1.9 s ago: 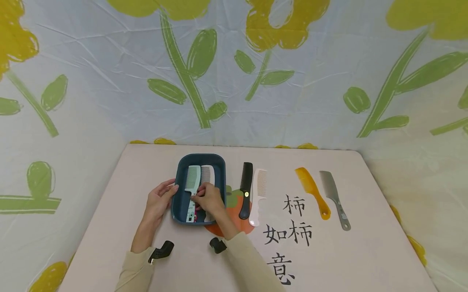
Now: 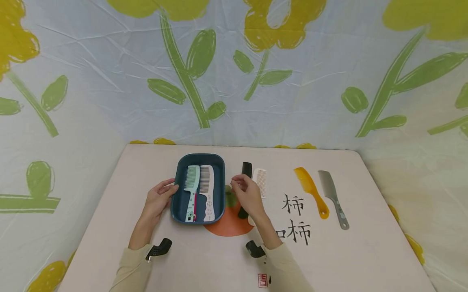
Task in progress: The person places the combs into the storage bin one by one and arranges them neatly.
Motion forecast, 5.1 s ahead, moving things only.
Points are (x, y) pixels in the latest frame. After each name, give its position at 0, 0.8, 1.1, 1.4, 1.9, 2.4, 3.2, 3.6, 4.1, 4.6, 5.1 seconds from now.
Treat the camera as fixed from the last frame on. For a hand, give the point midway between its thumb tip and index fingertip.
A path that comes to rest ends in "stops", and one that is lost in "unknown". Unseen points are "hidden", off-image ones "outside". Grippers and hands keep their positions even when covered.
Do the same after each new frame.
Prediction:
black comb: (246, 172) (242, 188) (242, 188) (243, 187) (240, 185) (238, 185) (238, 179) (232, 176) (218, 177) (210, 181) (208, 184)
right hand: (239, 181) (251, 191) (253, 193) (253, 194) (251, 198) (250, 197) (249, 187) (244, 184) (229, 186) (220, 189) (217, 190)

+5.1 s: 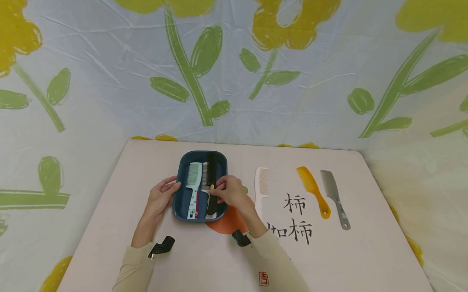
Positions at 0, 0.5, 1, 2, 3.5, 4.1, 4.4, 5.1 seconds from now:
right hand: (220, 190) (218, 192) (216, 196) (216, 194) (239, 178) (253, 185) (260, 191) (266, 198)

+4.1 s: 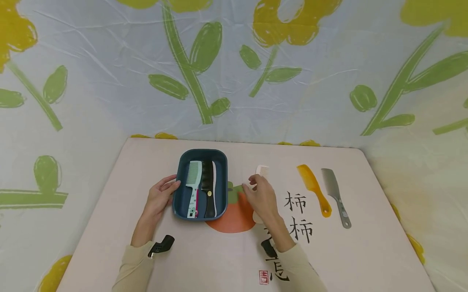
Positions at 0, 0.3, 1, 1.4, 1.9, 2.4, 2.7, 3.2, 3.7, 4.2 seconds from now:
pale pink comb: (261, 174) (261, 174) (257, 193) (256, 192) (257, 190) (263, 189) (262, 186) (256, 182) (246, 177) (232, 178)
right hand: (253, 184) (260, 190) (266, 197) (267, 200) (268, 200) (275, 196) (272, 191) (267, 187) (258, 181) (243, 182)

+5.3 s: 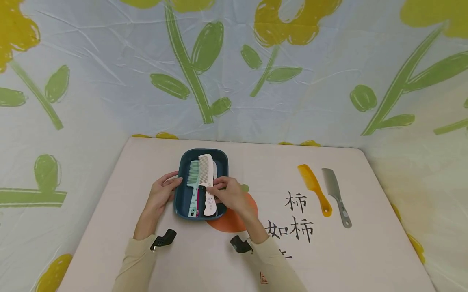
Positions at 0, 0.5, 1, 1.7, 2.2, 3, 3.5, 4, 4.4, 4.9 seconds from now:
pale pink comb: (208, 184) (206, 185) (199, 186) (194, 188) stops
right hand: (217, 187) (214, 188) (208, 189) (201, 195) (207, 191) (219, 186) (238, 181) (254, 183) (264, 185) (281, 185)

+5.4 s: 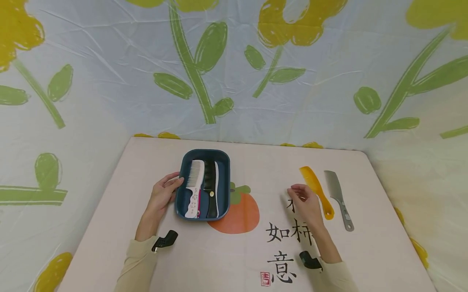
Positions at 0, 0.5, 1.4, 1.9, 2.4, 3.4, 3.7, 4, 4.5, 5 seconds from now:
amber yellow comb: (317, 190) (317, 190) (318, 191) (319, 193) (315, 194) (295, 190) (289, 188) (282, 187) (273, 183) (260, 180)
right hand: (298, 189) (319, 190) (333, 197) (330, 199) (326, 202) (306, 196) (300, 193) (294, 191) (283, 188) (271, 185)

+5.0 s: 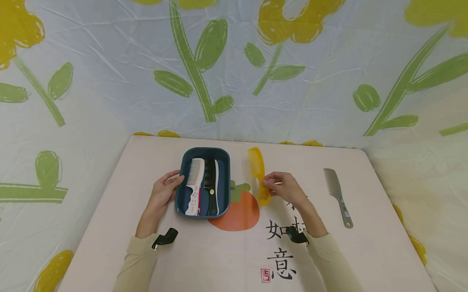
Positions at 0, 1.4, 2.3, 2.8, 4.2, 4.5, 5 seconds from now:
amber yellow comb: (260, 176) (227, 174) (215, 180) (212, 184) (211, 181) (212, 184) (213, 186)
right hand: (271, 183) (237, 180) (224, 184) (220, 189) (219, 190) (222, 188) (231, 178)

